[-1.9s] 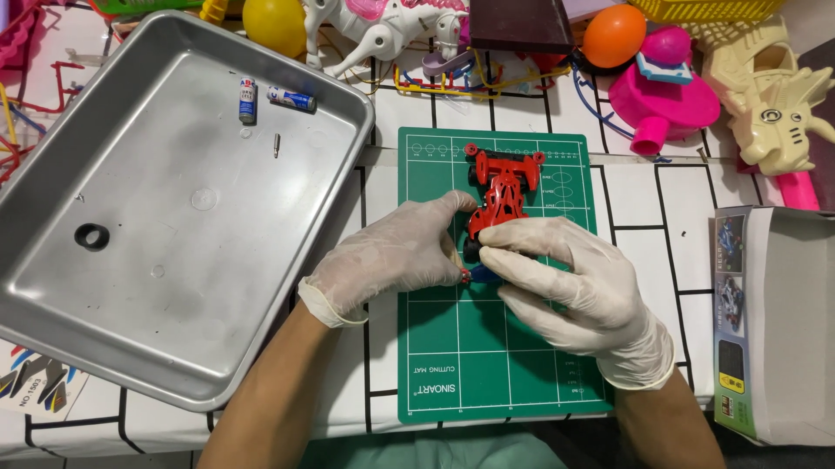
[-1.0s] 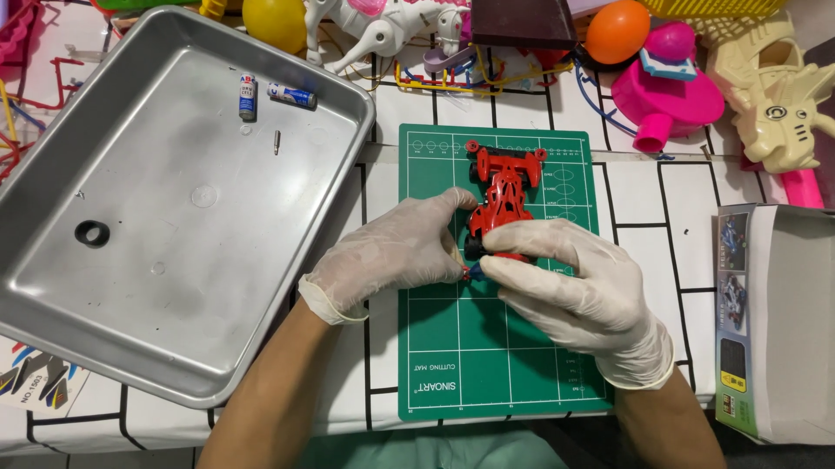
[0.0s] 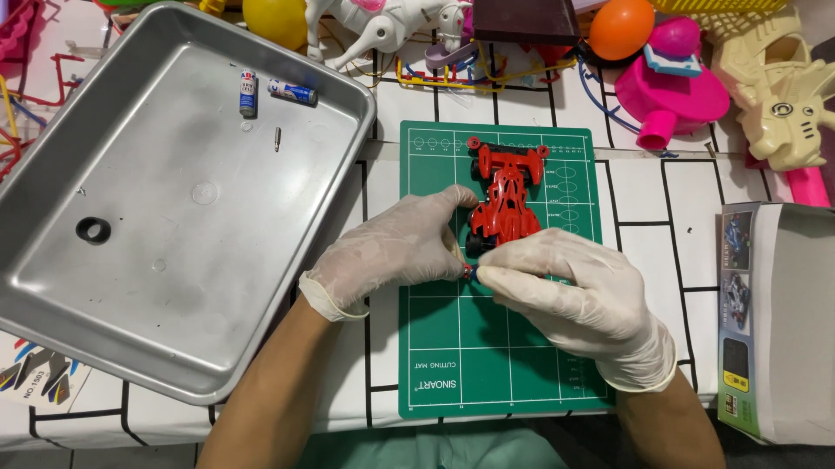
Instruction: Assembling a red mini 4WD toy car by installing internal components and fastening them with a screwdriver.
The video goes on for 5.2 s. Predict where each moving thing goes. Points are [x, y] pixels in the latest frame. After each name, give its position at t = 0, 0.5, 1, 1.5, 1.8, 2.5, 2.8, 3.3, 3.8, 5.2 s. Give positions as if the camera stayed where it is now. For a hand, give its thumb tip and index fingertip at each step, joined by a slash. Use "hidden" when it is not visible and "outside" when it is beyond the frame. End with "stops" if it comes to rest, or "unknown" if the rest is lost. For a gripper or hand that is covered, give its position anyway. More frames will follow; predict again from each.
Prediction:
blue-handled screwdriver: [475, 272] [479, 271] [484, 270] [488, 268] [512, 254] [577, 223] [579, 227] [597, 217] [620, 202] [649, 198]
tiny dark screw: [232, 65] [232, 65] [232, 65] [232, 65] [232, 65] [232, 65] [232, 65] hidden hidden [564, 206]
left hand: [451, 275]/[474, 206] [451, 273]/[475, 206] [451, 275]/[475, 206] [454, 276]/[476, 208] [457, 272]/[473, 207] [146, 167]/[141, 147] [124, 139]/[133, 125] [234, 69]/[233, 56] [241, 63]/[234, 59] [544, 192]/[544, 185]
right hand: [488, 283]/[473, 275] [485, 280]/[470, 271] [478, 290]/[464, 271] [494, 275]/[483, 242] [506, 258]/[514, 210] [563, 222]/[612, 173] [565, 223]/[611, 179] [584, 217]/[639, 170] [609, 201]/[664, 153] [668, 201]/[710, 157]

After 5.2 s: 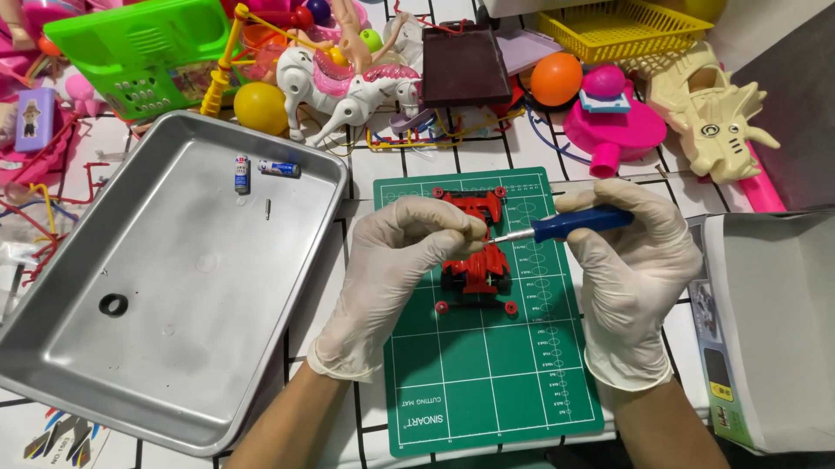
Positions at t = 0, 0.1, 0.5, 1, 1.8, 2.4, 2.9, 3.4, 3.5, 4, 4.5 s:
blue-handled screwdriver: [561, 227] [565, 233] [555, 238] [544, 240] [541, 233] [572, 224] [579, 265] [561, 289] [559, 289] [549, 294] [546, 297]
tiny dark screw: [484, 242] [484, 244] [476, 243] [469, 234] [467, 236] [500, 261] [519, 295] [510, 303] stops
left hand: [466, 233]/[465, 227] [468, 241]/[467, 227] [473, 246]/[472, 236] [469, 234]/[467, 226] [471, 241]/[468, 222] [477, 240]/[483, 219] [501, 331]/[511, 277] [501, 310]/[509, 290] stops
right hand: [575, 228]/[603, 187] [579, 243]/[612, 200] [565, 246]/[596, 217] [547, 254]/[578, 229] [555, 242]/[577, 213] [585, 223]/[612, 159] [587, 266]/[607, 220] [564, 293]/[588, 252] [562, 294]/[585, 254] [551, 299]/[571, 263] [549, 299]/[568, 269]

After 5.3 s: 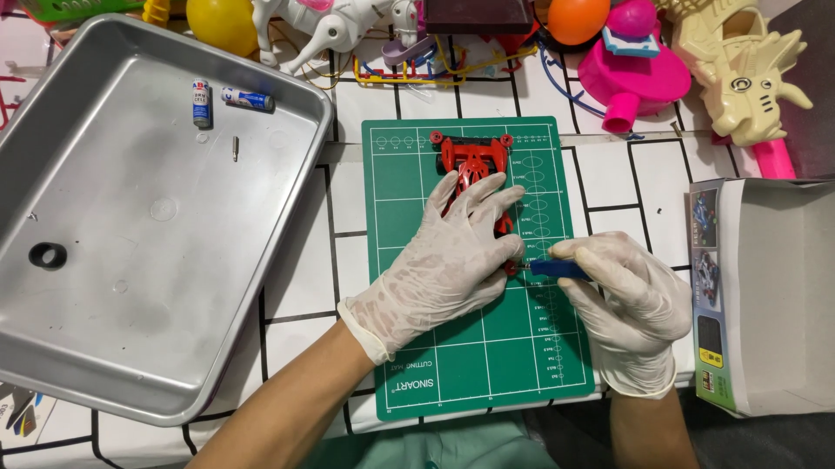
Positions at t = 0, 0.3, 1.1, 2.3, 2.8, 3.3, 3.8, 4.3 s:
blue-handled screwdriver: [552, 267] [553, 264] [552, 265] [555, 264] [557, 263] [558, 264] [558, 262] [584, 252]
left hand: [506, 257]/[508, 256] [505, 259]/[507, 253] [504, 261]/[509, 254] [506, 259]/[508, 255] [509, 262]/[508, 255] [504, 261]/[509, 253] [498, 269]/[510, 260] [491, 274]/[513, 254]
right hand: [558, 268]/[576, 252] [563, 270]/[585, 246] [569, 277]/[586, 249] [564, 268]/[586, 249] [571, 265]/[587, 241] [569, 276]/[588, 235] [566, 267]/[585, 239] [589, 262]/[622, 223]

